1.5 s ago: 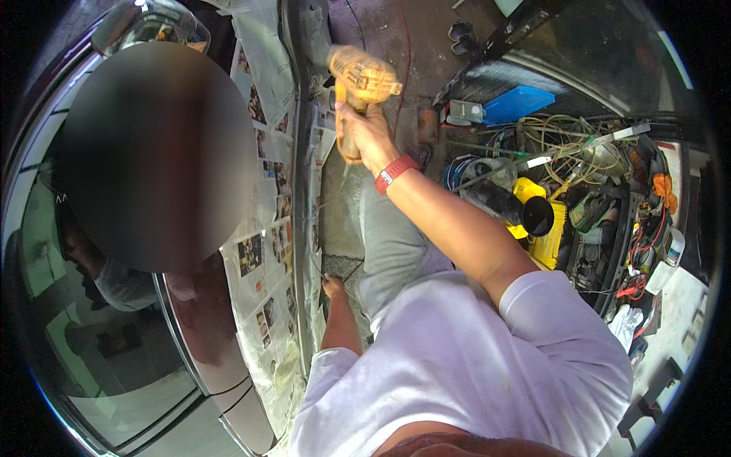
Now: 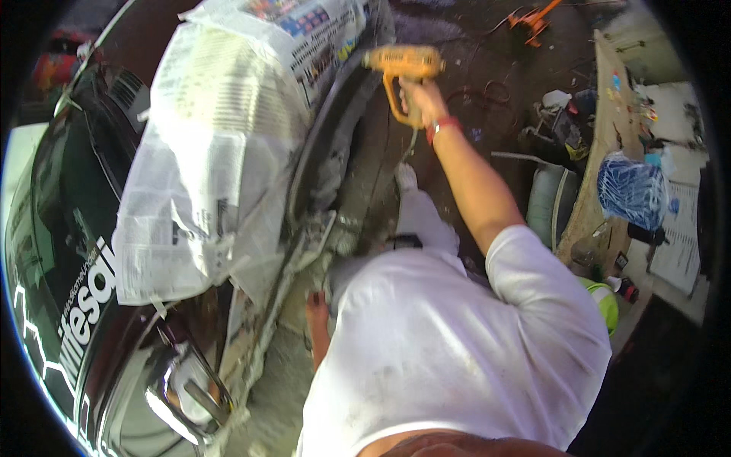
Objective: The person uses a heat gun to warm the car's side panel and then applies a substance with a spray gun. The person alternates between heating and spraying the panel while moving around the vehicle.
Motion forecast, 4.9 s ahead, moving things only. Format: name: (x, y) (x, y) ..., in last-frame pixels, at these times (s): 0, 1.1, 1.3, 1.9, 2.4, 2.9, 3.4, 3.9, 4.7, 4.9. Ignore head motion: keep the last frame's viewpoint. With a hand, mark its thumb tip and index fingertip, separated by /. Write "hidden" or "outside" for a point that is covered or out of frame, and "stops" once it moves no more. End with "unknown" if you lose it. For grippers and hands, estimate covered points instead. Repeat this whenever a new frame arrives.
orange heat gun: (405, 63) (397, 48) (372, 103) (341, 236) (341, 249) (342, 228) (343, 213) (360, 162) (387, 134) (368, 177)
black power cord: (409, 152) (430, 229) (433, 234) (453, 235) (450, 229) (453, 226) (451, 221) (450, 196) stops
left hand: (321, 291)/(320, 294) (439, 246)/(437, 253) (444, 243)/(443, 248) (468, 210)/(452, 220) (459, 209)/(445, 218) (460, 204)/(445, 214) (460, 197)/(445, 207) (463, 183)/(449, 194) stops
right hand: (400, 79)/(401, 82) (408, 72)/(406, 67) (396, 127)/(389, 117) (366, 231)/(346, 224) (354, 238)/(340, 238) (360, 222)/(346, 220) (359, 200)/(345, 202) (379, 168)/(363, 156) (407, 164)/(396, 157) (399, 192)/(376, 176)

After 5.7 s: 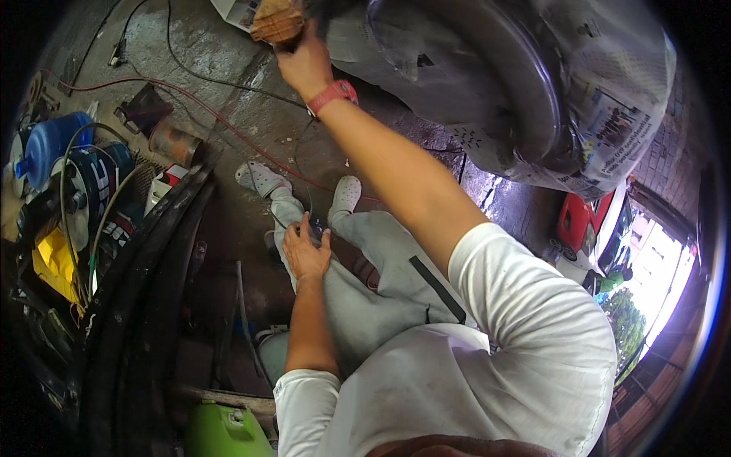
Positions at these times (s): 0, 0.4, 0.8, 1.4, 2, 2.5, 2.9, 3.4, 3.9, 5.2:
orange heat gun: (279, 19) (461, 111) (534, 215) (554, 212) (579, 190) (492, 25) (579, 167) (541, 221) (478, 157) (308, 59)
black power cord: (310, 209) (305, 242) (293, 253) (310, 254) (290, 255) (233, 245) (278, 232) (324, 236) (284, 219) (246, 263)
left hand: (326, 233)/(306, 214) (309, 252)/(300, 247) (290, 266)/(281, 261) (296, 272)/(286, 258) (284, 271)/(268, 251) (244, 276)/(227, 253) (265, 260)/(249, 238) (312, 256)/(297, 239) (279, 249)/(252, 232) (250, 283)/(238, 258)
right hand: (273, 40)/(299, 25) (419, 159)/(424, 150) (515, 229)/(509, 228) (548, 210)/(541, 212) (565, 198)/(555, 200) (483, 49)/(456, 57) (565, 184)/(554, 177) (529, 218)/(525, 216) (468, 200)/(462, 175) (301, 96)/(329, 68)

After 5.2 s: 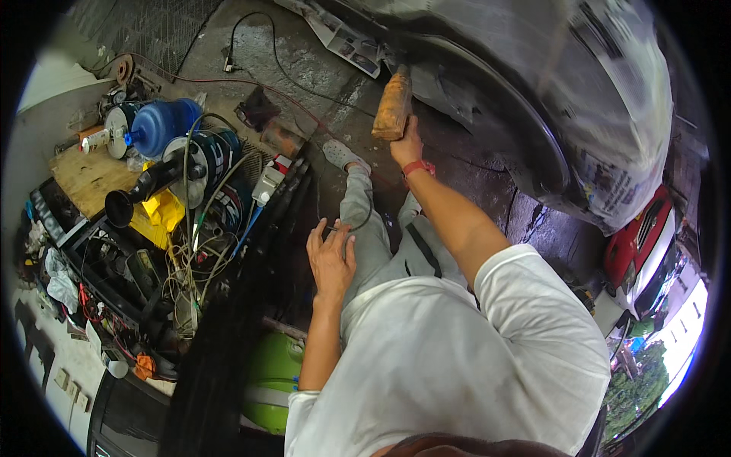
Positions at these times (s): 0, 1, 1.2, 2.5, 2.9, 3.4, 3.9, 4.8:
orange heat gun: (394, 106) (500, 153) (551, 224) (356, 48) (300, 8) outside outside outside
black power cord: (351, 228) (278, 191) (271, 155) (101, 99) (69, 97) hidden hidden (69, 46)
left hand: (351, 239)/(347, 226) (238, 173)/(252, 154) (245, 151)/(256, 133) (93, 102)/(100, 95) (73, 92)/(79, 87) unknown
right hand: (389, 131)/(408, 113) (472, 172)/(480, 169) (525, 224)/(525, 222) (331, 61)/(342, 67) (276, 18)/(288, 26) outside/(228, 1) outside outside

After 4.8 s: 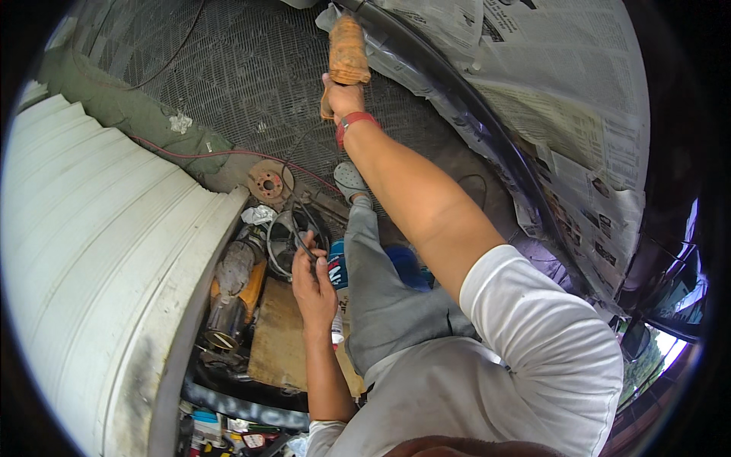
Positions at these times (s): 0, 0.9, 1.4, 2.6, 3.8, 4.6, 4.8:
orange heat gun: (347, 50) (519, 184) (564, 255) (563, 271) (362, 97) (406, 117) (433, 143)
black power cord: (303, 238) (341, 236) (396, 252) (429, 266) (355, 252) (374, 250) (384, 248)
left hand: (319, 257)/(321, 252) (343, 261)/(341, 259) (393, 253)/(395, 236) (427, 274)/(426, 264) (357, 271)/(350, 253) (372, 273)/(364, 249) (380, 268)/(373, 250)
right hand: (324, 73)/(343, 71) (460, 177)/(459, 175) (518, 233)/(519, 232) (525, 247)/(526, 248) (355, 119)/(370, 110) (384, 128)/(391, 123) (416, 151)/(423, 148)

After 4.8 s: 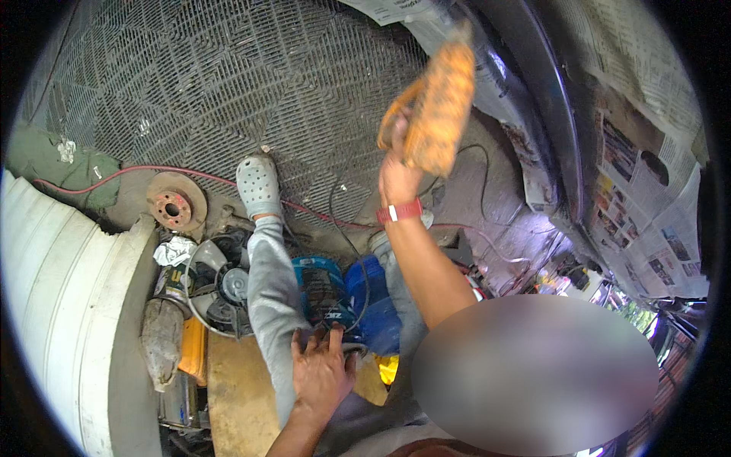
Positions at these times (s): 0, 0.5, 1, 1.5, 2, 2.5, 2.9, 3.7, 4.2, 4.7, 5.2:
orange heat gun: (442, 105) (401, 77) (393, 77) (386, 77) (500, 170) (477, 140) (224, 22) (169, 44) stops
black power cord: (359, 318) (361, 270) (331, 271) (316, 267) (327, 274) (332, 226) (283, 186) stops
left hand: (356, 349)/(338, 322) (364, 298)/(357, 291) (332, 314)/(324, 302) (315, 292)/(312, 280) (320, 304)/(315, 290) (324, 250)/(315, 247) (309, 221)/(266, 191) unknown
right hand: (398, 122)/(411, 114) (331, 86)/(352, 77) (254, 70)/(259, 48) (364, 71)/(370, 62) (478, 170)/(478, 168) (462, 170)/(451, 166) (254, 41)/(246, 13) (455, 256)/(461, 240) unknown

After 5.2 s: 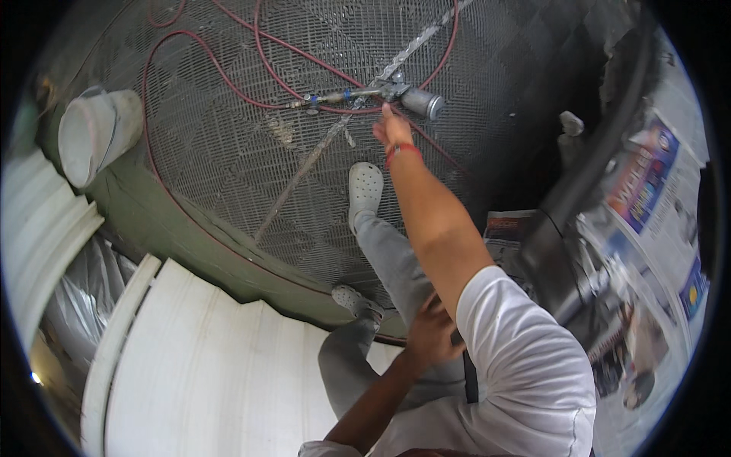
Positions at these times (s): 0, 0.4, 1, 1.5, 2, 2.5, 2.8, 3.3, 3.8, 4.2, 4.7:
silver paint spray gun: (391, 94) (401, 114) (428, 374) (492, 435) (504, 431) (509, 417) (520, 396) (533, 378) (541, 365) (542, 355) (545, 335)
red air hose: (251, 102) (256, 106) (256, 249) (388, 306) (442, 310) (478, 334) (488, 326) (499, 330) (528, 368) (528, 354) (503, 280)
left hand: (466, 340)/(468, 311) (437, 359)/(438, 323) (322, 367)/(353, 352) (414, 370)/(417, 358) (466, 350)/(464, 343) (504, 360)/(502, 356) (513, 353)/(511, 346) (522, 352)/(525, 344) (536, 362)/(534, 361) (532, 343)/(525, 341) (520, 317)/(520, 312)
right hand: (386, 104)/(384, 113) (385, 103)/(389, 103) (432, 394)/(435, 376) (493, 435)/(493, 428) (504, 432)/(508, 425) (507, 422)/(512, 414) (520, 402)/(524, 393) (531, 381)/(533, 374) (542, 372)/(543, 364) (540, 357)/(542, 349) (543, 339)/(546, 332)

